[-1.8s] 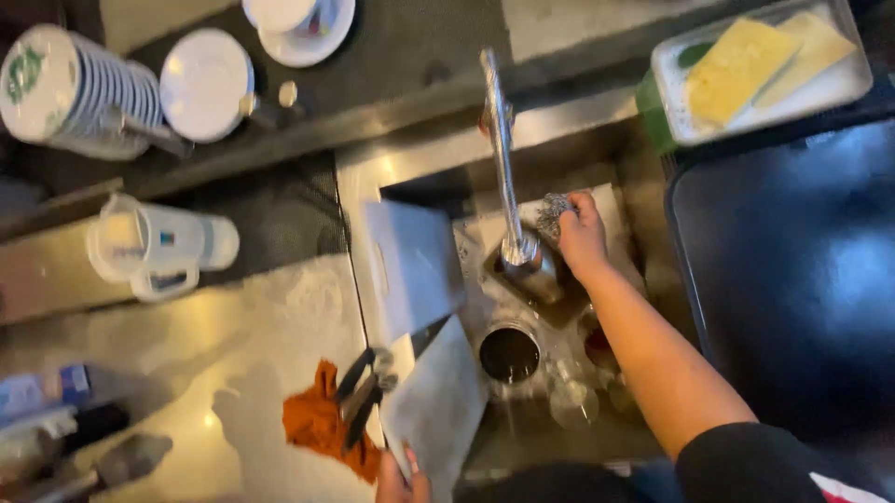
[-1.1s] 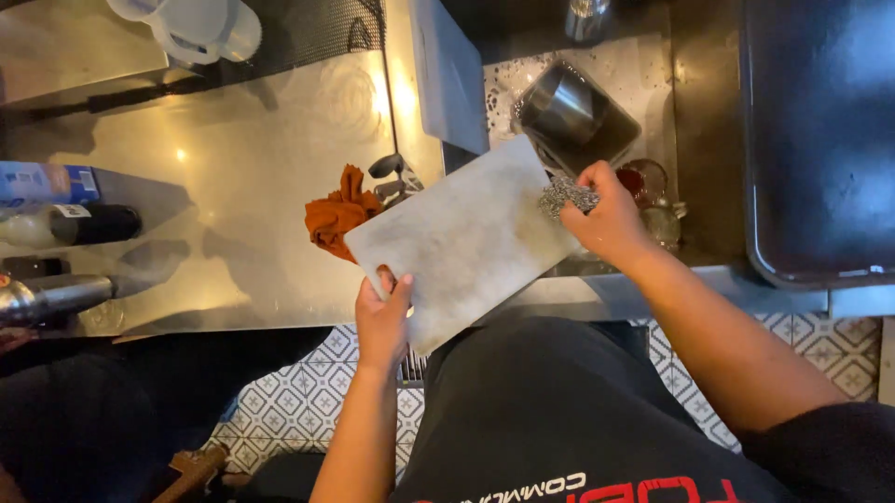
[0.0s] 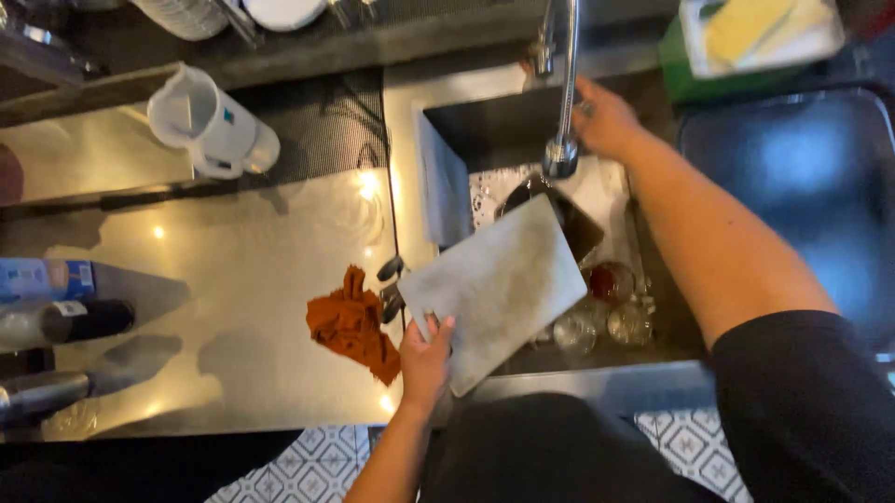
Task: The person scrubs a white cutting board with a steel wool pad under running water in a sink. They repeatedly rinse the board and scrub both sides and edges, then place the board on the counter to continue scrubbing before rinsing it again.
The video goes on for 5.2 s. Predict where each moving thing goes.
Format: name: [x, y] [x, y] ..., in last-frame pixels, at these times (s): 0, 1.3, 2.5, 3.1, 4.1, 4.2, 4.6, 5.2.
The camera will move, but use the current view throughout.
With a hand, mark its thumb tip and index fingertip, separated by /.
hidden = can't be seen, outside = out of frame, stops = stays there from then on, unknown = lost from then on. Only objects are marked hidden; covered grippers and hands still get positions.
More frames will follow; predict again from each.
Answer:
white cutting board with handle slot: [492, 291] [623, 209] [494, 265] [462, 299] [478, 346] [480, 344] [469, 338] [470, 341]
steel wool pad: [583, 108] [744, 199] hidden [612, 145] [479, 392] [475, 398] [517, 349] [454, 385]
left hand: [449, 318]/[447, 322] [539, 213]/[521, 210] [468, 307]/[469, 311] [438, 340]/[436, 341] [444, 399]/[433, 403] [442, 390]/[433, 395] [437, 392]/[393, 371] [455, 415]/[421, 353]
right hand: [575, 112]/[575, 75] [713, 198]/[724, 181] [542, 94]/[529, 64] [613, 119]/[610, 116] [470, 407]/[473, 370] [465, 407]/[474, 389] [508, 349]/[524, 344] [449, 394]/[466, 392]

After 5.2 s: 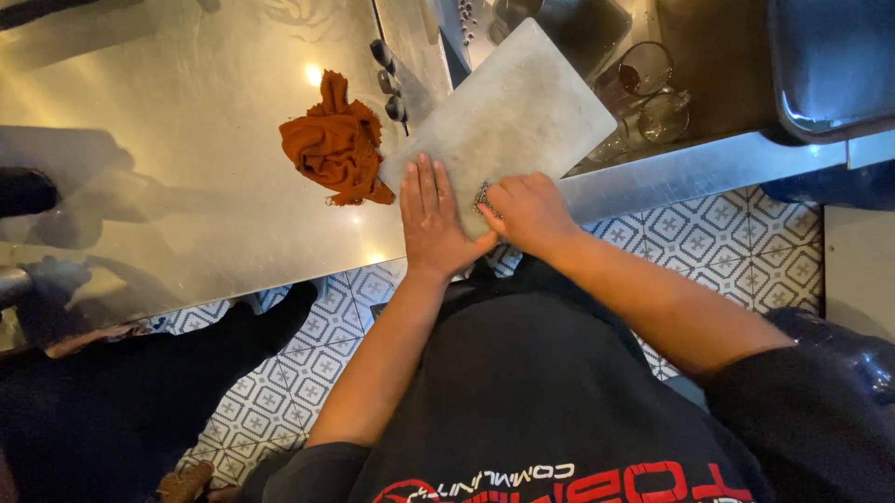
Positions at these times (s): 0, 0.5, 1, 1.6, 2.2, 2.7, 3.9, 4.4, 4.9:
white cutting board with handle slot: [499, 137] [501, 127] [493, 124] [496, 119] [493, 121] [490, 123] [490, 124] [484, 127] [491, 122]
steel wool pad: [484, 197] [490, 200] [582, 101] hidden hidden hidden hidden hidden hidden
right hand: [479, 207]/[499, 202] [485, 221]/[494, 214] [590, 104]/[600, 113] [498, 165]/[513, 168] [479, 168]/[491, 169] [554, 80]/[573, 81] [472, 125]/[469, 127] [485, 48]/[489, 48] [478, 101]/[478, 114]

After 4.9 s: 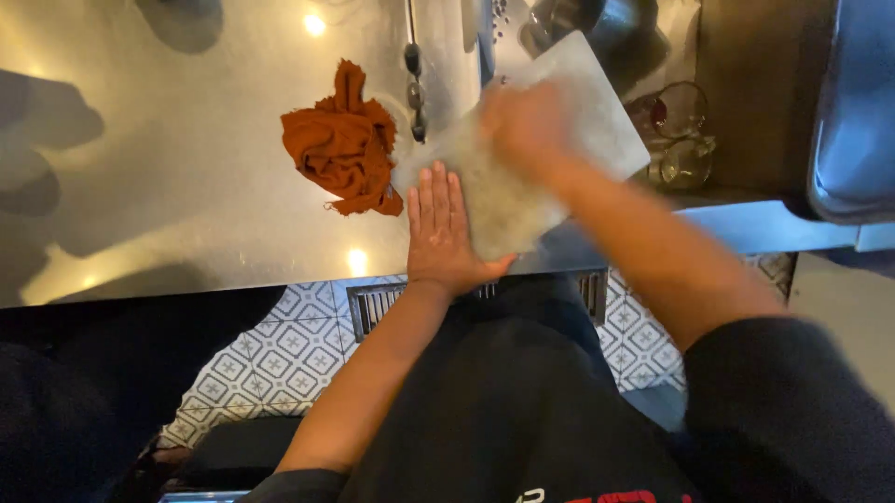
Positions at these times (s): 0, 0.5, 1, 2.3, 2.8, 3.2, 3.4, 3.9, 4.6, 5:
white cutting board with handle slot: [523, 151] [523, 149] [519, 150] [546, 143] [541, 147] [540, 150] stops
left hand: [514, 257]/[453, 173] [514, 256]/[453, 175] [515, 254]/[456, 172] [504, 222]/[482, 158] [501, 223]/[479, 157] [501, 224]/[479, 161] [500, 225]/[477, 163] stops
right hand: [508, 119]/[506, 133] [562, 125]/[565, 139] [627, 110]/[646, 121] outside outside outside outside outside outside outside

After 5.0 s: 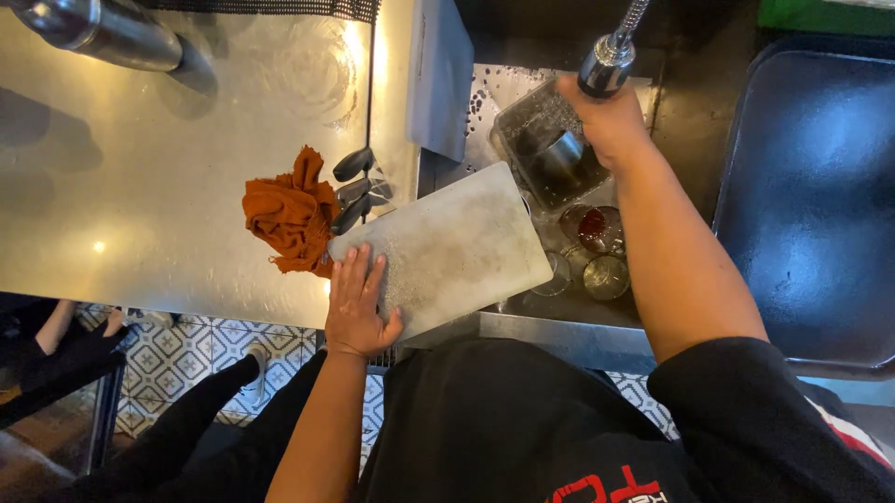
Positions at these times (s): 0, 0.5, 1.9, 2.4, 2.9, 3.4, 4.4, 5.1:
steel wool pad: [577, 119] [573, 125] [578, 117] [564, 120] [576, 120] [572, 127] [572, 133] [617, 106]
right hand: [560, 81]/[564, 76] [566, 100]/[574, 85] [581, 95]/[588, 74] [555, 115]/[560, 90] [571, 92]/[567, 91] [579, 91]/[569, 113] [572, 97]/[563, 116] unknown

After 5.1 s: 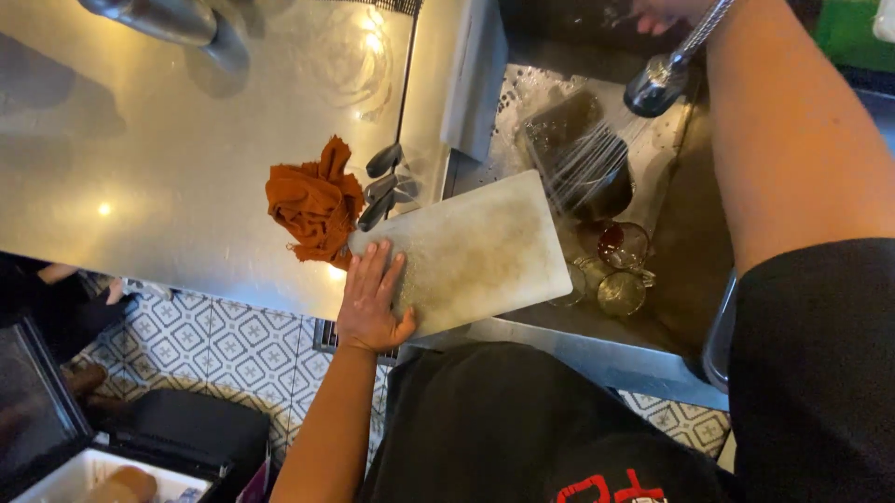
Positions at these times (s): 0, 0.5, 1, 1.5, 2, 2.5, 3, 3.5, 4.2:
steel wool pad: [655, 125] [685, 109] [498, 278] hidden hidden hidden hidden hidden hidden

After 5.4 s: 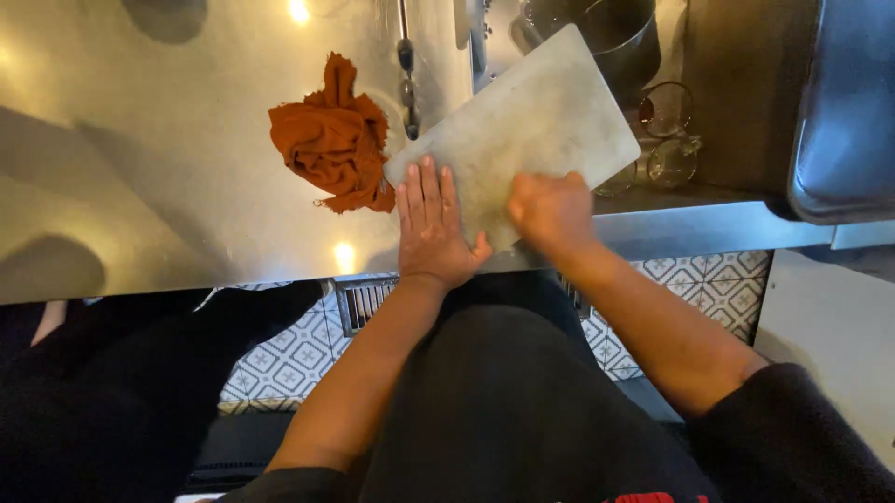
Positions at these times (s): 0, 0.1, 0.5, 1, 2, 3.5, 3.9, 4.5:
right hand: [541, 179]/[544, 184] [561, 167]/[564, 170] [569, 136]/[579, 137] [511, 178]/[519, 177] [456, 130]/[463, 134] [537, 100]/[543, 114] [497, 190]/[504, 199] [539, 196]/[546, 206]

